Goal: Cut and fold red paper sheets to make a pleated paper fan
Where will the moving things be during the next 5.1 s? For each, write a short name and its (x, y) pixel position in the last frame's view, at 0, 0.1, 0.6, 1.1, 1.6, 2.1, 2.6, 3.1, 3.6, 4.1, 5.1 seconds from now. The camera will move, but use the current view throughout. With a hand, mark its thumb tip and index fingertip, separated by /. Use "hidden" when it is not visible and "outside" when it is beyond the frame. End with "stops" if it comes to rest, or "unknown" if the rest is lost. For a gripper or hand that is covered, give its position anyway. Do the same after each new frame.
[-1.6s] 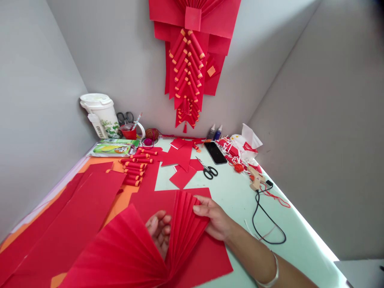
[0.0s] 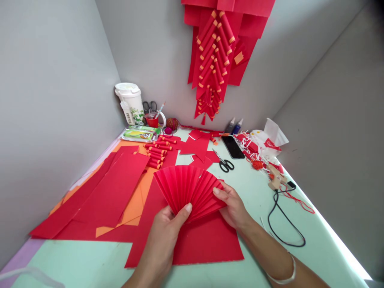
red pleated paper fan: (190, 190) (190, 190) (191, 191) (184, 192) (176, 193) (185, 199) (185, 196) (186, 170) (200, 190) (187, 217) (184, 206)
left hand: (192, 203)/(194, 197) (192, 204)/(193, 198) (194, 208)/(192, 207) (187, 200)/(190, 194) (185, 205)/(183, 199) (193, 213)/(189, 208) (191, 210)/(189, 207) (190, 188)/(191, 183) (143, 163)/(143, 156) (154, 237)/(155, 220) (184, 233)/(177, 207)
right hand: (214, 189)/(208, 181) (213, 189)/(208, 181) (212, 189)/(207, 183) (216, 185)/(212, 185) (211, 161)/(213, 161) (205, 160)/(208, 163) (220, 184)/(217, 184) (224, 174)/(223, 171) (230, 187)/(228, 186) (215, 207)/(212, 195) (203, 204)/(198, 192)

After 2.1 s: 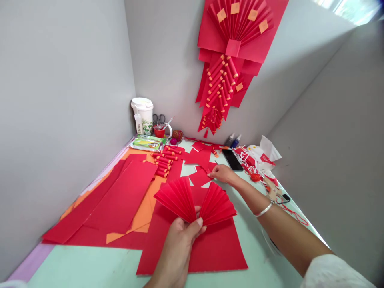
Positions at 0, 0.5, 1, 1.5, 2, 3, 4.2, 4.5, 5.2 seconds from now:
red pleated paper fan: (195, 205) (195, 203) (198, 178) (207, 198) (196, 224) (191, 213) (199, 217) (198, 215) (189, 208)
left hand: (203, 218)/(199, 214) (203, 214)/(200, 213) (207, 192)/(205, 189) (166, 169)/(162, 163) (168, 241)/(167, 225) (193, 240)/(185, 214) (196, 240)/(197, 221) (193, 238)/(196, 220) (190, 234)/(192, 218)
right hand: (209, 171)/(211, 173) (227, 192)/(222, 192) (231, 183)/(229, 180) (235, 196)/(232, 195) (221, 215)/(217, 204) (209, 212)/(204, 200) (224, 198)/(216, 192) (222, 221)/(216, 204) (215, 220)/(205, 212)

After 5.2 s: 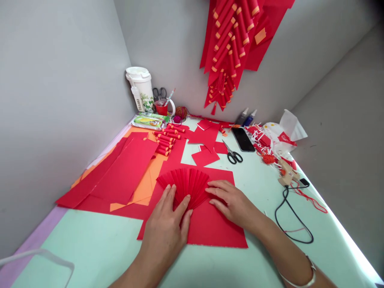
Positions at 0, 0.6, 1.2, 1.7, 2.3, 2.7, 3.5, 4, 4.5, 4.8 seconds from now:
left hand: (186, 210)/(189, 196) (185, 211)/(190, 197) (187, 215)/(189, 201) (191, 216)/(190, 201) (187, 215)/(190, 202) (184, 215)/(189, 202) (180, 217)/(190, 204) (180, 217)/(190, 204) (175, 220)/(187, 205) (182, 217)/(187, 206)
right hand: (214, 199)/(203, 191) (210, 201)/(199, 193) (212, 202)/(206, 196) (211, 204)/(205, 196) (212, 191)/(205, 190) (205, 172)/(199, 172) (196, 170)/(190, 170) (198, 172)/(189, 170) (200, 170)/(192, 167) (198, 171)/(192, 166)

